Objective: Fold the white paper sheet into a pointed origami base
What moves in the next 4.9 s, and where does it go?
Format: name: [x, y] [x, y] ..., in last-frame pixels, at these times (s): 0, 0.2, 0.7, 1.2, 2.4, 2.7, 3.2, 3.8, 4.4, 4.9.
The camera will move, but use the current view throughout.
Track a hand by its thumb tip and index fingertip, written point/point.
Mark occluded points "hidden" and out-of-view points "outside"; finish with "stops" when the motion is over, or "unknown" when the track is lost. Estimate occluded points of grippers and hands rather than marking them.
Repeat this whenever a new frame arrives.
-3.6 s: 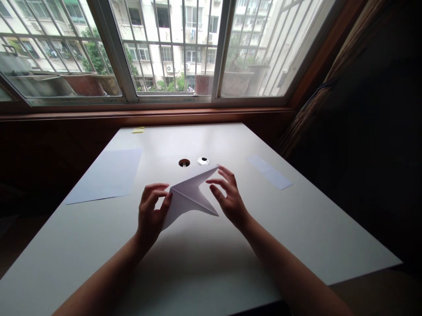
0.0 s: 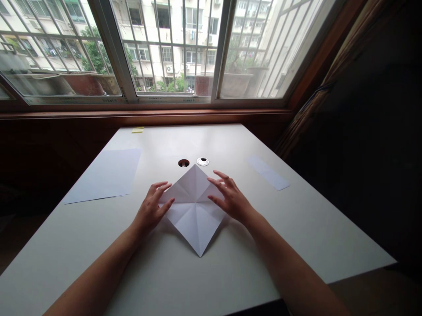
creased white paper square: [196, 205] [196, 205] [192, 200] [193, 202] [186, 210] [186, 211] [186, 205] [187, 210] stops
left hand: [172, 199]/[173, 185] [168, 196]/[168, 183] [164, 192]/[156, 178] [168, 201]/[174, 192] [176, 225]/[183, 198] [176, 227]/[181, 197] [168, 205]/[171, 189] [171, 224]/[179, 199] [172, 216]/[176, 196] [174, 225]/[178, 197]
right hand: [212, 197]/[209, 179] [215, 195]/[211, 176] [215, 195]/[211, 180] [208, 208]/[206, 193] [200, 233]/[192, 200] [200, 232]/[192, 200] [203, 211]/[203, 189] [201, 219]/[196, 194] [200, 225]/[197, 194] [201, 223]/[197, 200]

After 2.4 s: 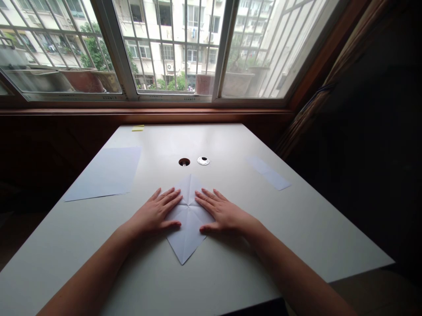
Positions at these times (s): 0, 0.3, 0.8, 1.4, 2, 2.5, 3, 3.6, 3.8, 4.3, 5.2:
creased white paper square: [188, 209] [188, 210] [188, 204] [189, 210] [190, 209] [191, 210] [191, 210] [192, 211] [193, 212] [194, 214] [180, 203]
left hand: [178, 224]/[185, 197] [178, 226]/[183, 196] [170, 203]/[173, 188] [173, 223]/[181, 198] [174, 215]/[178, 195] [176, 224]/[180, 196] [176, 222]/[178, 196] unknown
right hand: [203, 232]/[195, 199] [203, 231]/[195, 199] [205, 211]/[205, 188] [203, 219]/[198, 193] [202, 224]/[199, 194] [203, 222]/[199, 199] [205, 217]/[200, 197] [211, 213]/[205, 200] [215, 214]/[207, 202] [221, 224]/[213, 202] [208, 209]/[206, 189]

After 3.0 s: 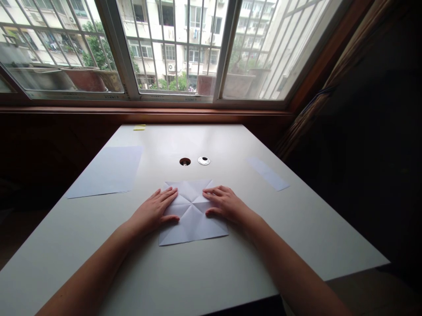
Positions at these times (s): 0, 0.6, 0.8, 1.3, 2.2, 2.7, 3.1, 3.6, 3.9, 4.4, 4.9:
creased white paper square: [192, 207] [193, 208] [194, 209] [195, 211] [182, 201] [182, 200] [183, 193] [185, 199] [184, 199] [189, 209] [189, 211]
right hand: [206, 214]/[201, 196] [212, 210]/[206, 198] [216, 211]/[208, 200] [221, 221]/[213, 200] [209, 206]/[207, 187] [210, 204]/[204, 192] [213, 200]/[208, 187] [211, 207]/[205, 190] [211, 210]/[206, 185] [206, 226]/[201, 190] [201, 226]/[197, 193]

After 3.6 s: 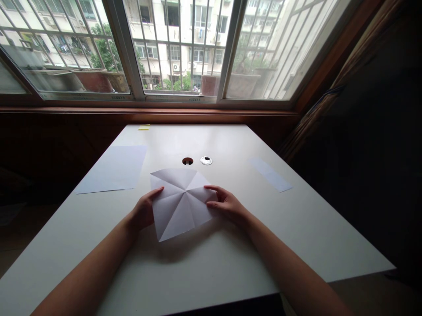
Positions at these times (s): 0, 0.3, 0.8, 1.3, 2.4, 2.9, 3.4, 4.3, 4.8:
creased white paper square: [185, 196] [185, 196] [189, 205] [189, 208] [192, 212] [192, 212] [192, 212] [186, 203] [187, 199]
left hand: [166, 191]/[172, 194] [166, 192]/[171, 193] [176, 199]/[180, 192] [176, 194]/[155, 171] [185, 222]/[189, 195] [184, 221]/[188, 197] [184, 221]/[188, 196] [171, 203]/[168, 185] [173, 200]/[170, 179]
right hand: [210, 204]/[205, 188] [209, 207]/[206, 183] [205, 222]/[201, 188] [200, 222]/[197, 191] [200, 227]/[195, 197] unknown

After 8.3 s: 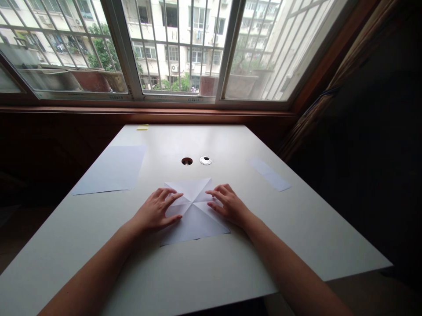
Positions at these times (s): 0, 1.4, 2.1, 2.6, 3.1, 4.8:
left hand: [180, 216]/[184, 195] [182, 223]/[186, 196] [182, 220]/[187, 199] [180, 211]/[180, 209] [178, 203]/[179, 205] [167, 187]/[170, 182]
right hand: [211, 204]/[206, 193] [202, 227]/[197, 198] [205, 213]/[201, 202] [208, 207]/[207, 207] [210, 204]/[210, 205] [218, 194]/[213, 192]

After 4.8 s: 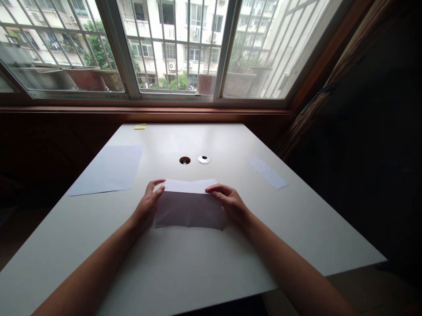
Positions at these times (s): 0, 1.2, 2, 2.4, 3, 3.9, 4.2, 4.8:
creased white paper square: [190, 199] [191, 203] [182, 184] [182, 182] [191, 185] [191, 188] stops
left hand: [163, 187]/[166, 181] [173, 198]/[181, 202] [165, 190]/[172, 179] [167, 190]/[172, 180] [152, 182]/[153, 173] [169, 193]/[167, 183] stops
right hand: [214, 193]/[209, 191] [209, 195]/[206, 187] [210, 190]/[223, 171] [204, 201]/[212, 173] [218, 199]/[213, 178] [216, 193]/[214, 184] [216, 192]/[215, 185] [211, 199]/[212, 182]

